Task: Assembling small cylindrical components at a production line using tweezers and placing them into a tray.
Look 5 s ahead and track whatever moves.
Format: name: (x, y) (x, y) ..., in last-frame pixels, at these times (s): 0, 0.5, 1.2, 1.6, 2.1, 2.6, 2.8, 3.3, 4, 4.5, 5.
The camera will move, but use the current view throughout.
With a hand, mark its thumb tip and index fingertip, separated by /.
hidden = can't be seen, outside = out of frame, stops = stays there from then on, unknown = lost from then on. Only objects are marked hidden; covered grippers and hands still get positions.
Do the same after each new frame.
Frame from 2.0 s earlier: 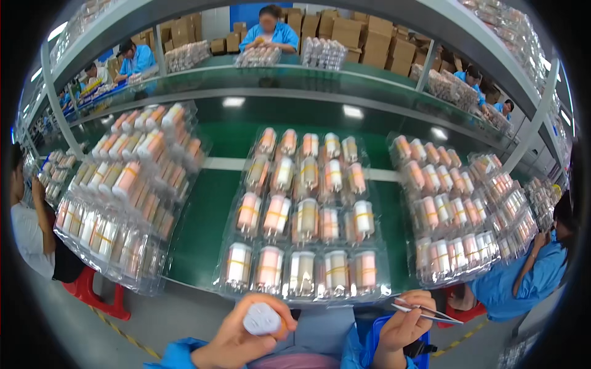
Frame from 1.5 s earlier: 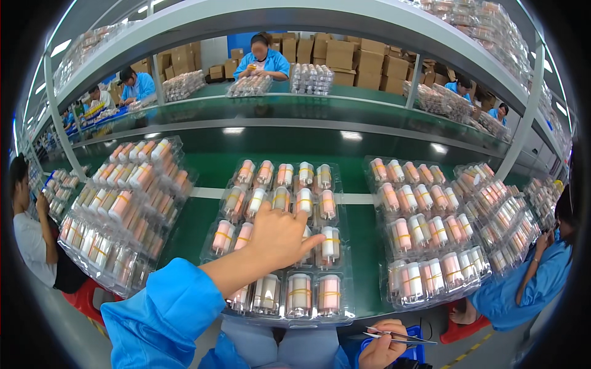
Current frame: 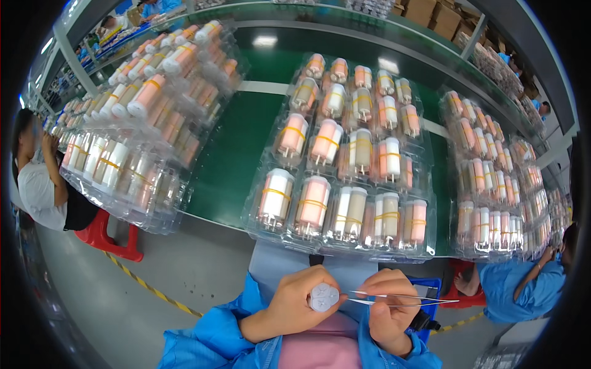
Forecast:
metal tweezers: (402, 300) (387, 297) (385, 292) (385, 293) (384, 295) (386, 305) (385, 308) (384, 303) (395, 296) stops
left hand: (342, 301)/(334, 290) (345, 308)/(341, 295) (348, 309)/(341, 296) (347, 310)/(340, 296) (347, 311)/(339, 299) (345, 306)/(331, 297) (342, 304)/(335, 294) (345, 307)/(340, 294) (351, 315)/(347, 284) (351, 324)/(355, 293) (351, 323)/(353, 296)
right hand: (371, 305)/(369, 289) (340, 303)/(343, 292) (343, 298)/(344, 287) (343, 298)/(345, 287) (340, 300)/(344, 294) (333, 303)/(336, 298) (334, 304)/(340, 297) (342, 306)/(347, 298) (353, 301)/(355, 290) (353, 303)/(354, 295) (348, 303)/(351, 295)

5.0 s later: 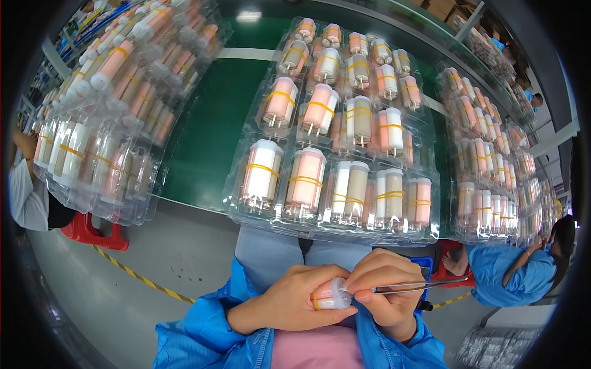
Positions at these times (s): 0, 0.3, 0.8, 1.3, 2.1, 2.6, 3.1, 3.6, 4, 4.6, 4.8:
metal tweezers: (404, 287) (405, 290) (420, 280) (410, 288) (404, 288) (403, 291) (401, 295) (424, 283) (398, 292) (393, 293) (392, 293)
left hand: (352, 314)/(353, 284) (352, 311)/(352, 281) (353, 308)/(350, 280) (353, 308)/(347, 278) (348, 320)/(352, 292) (345, 321)/(350, 294) (343, 316)/(346, 289) (347, 307)/(344, 276) (347, 295)/(343, 276) (347, 289)/(340, 274) (347, 289)/(340, 274)
right hand: (350, 294)/(353, 285) (348, 296)/(352, 287) (373, 288)/(376, 278) (364, 295)/(363, 286) (355, 296)/(356, 285) (348, 299)/(349, 291) (343, 299)/(348, 291) (381, 294)/(382, 279) (350, 301)/(352, 285) (342, 297)/(344, 288) (341, 295)/(344, 286)

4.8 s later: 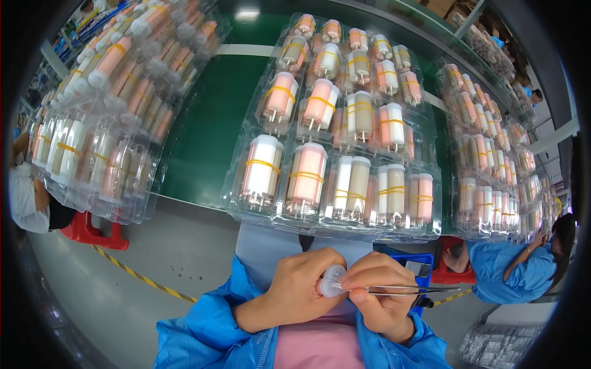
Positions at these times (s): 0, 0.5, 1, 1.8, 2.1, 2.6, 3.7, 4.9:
metal tweezers: (395, 290) (396, 289) (394, 293) (395, 292) (397, 284) (399, 279) (398, 279) (407, 278)
right hand: (344, 292)/(346, 283) (342, 292)/(345, 285) (335, 292)/(342, 287) (346, 294)/(351, 285) (352, 283)/(355, 272) (352, 280)/(355, 269) (350, 281)/(354, 273) (362, 283)/(365, 272)

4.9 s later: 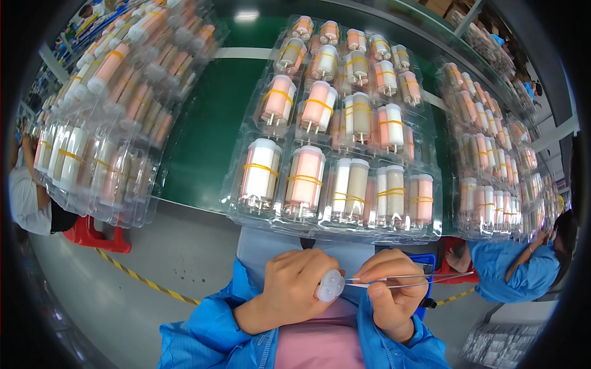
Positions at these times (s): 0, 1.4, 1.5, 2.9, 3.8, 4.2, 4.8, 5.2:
metal tweezers: (406, 280) (399, 282) (399, 282) (407, 282) (399, 289) (399, 288) (400, 284) (395, 295)
left hand: (342, 275)/(334, 274) (359, 292)/(344, 271) (358, 292)/(344, 271) (351, 288)/(344, 265) (346, 288)/(344, 271) (347, 287)/(342, 271) stops
right hand: (362, 286)/(365, 274) (354, 285)/(354, 277) (353, 285)/(353, 277) (358, 285)/(361, 274) (349, 292)/(352, 282) (348, 292)/(352, 281) (348, 288)/(352, 281) (339, 293)/(346, 288)

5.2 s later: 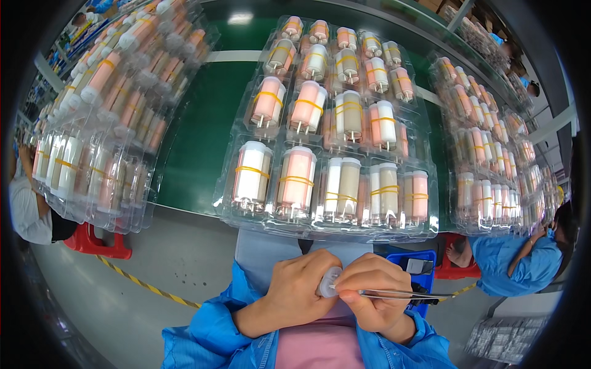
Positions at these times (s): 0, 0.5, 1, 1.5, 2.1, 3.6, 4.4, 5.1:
metal tweezers: (392, 294) (406, 274) (399, 282) (399, 280) (399, 281) (406, 275) (394, 291) (393, 284)
left hand: (340, 284)/(336, 271) (340, 282)/(337, 270) (343, 285)/(338, 272) (343, 287)/(339, 273) (342, 287)/(337, 274) (348, 288)/(337, 265) (336, 277)/(341, 258) (341, 275)/(341, 258)
right hand: (336, 293)/(342, 288) (354, 286)/(357, 277) (347, 287)/(352, 276) (347, 284)/(350, 273) (344, 283)/(348, 276) (361, 282)/(362, 271) (345, 292)/(352, 282) (348, 291)/(351, 282)

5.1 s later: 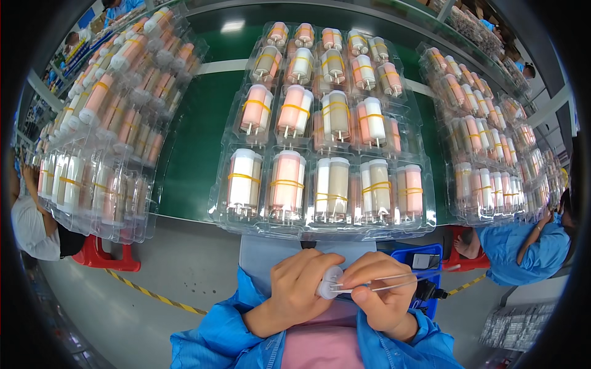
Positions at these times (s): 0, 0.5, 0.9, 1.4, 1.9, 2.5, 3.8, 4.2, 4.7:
metal tweezers: (391, 281) (394, 267) (392, 287) (398, 268) (394, 264) (395, 275) (394, 281) (394, 288) (393, 292)
left hand: (340, 275)/(338, 257) (340, 272)/(337, 259) (342, 276)/(339, 259) (352, 282)/(345, 266) (348, 284)/(344, 268) (352, 288)/(345, 270) (349, 288)/(344, 271) (347, 286)/(343, 269) (346, 283)/(340, 266)
right hand: (345, 290)/(347, 281) (350, 283)/(348, 277) (346, 295)/(345, 287) (357, 280)/(350, 273) (355, 281)/(349, 277) (352, 286)/(349, 278) (349, 288)/(349, 282) (341, 290)/(343, 285) (350, 294)/(353, 282)

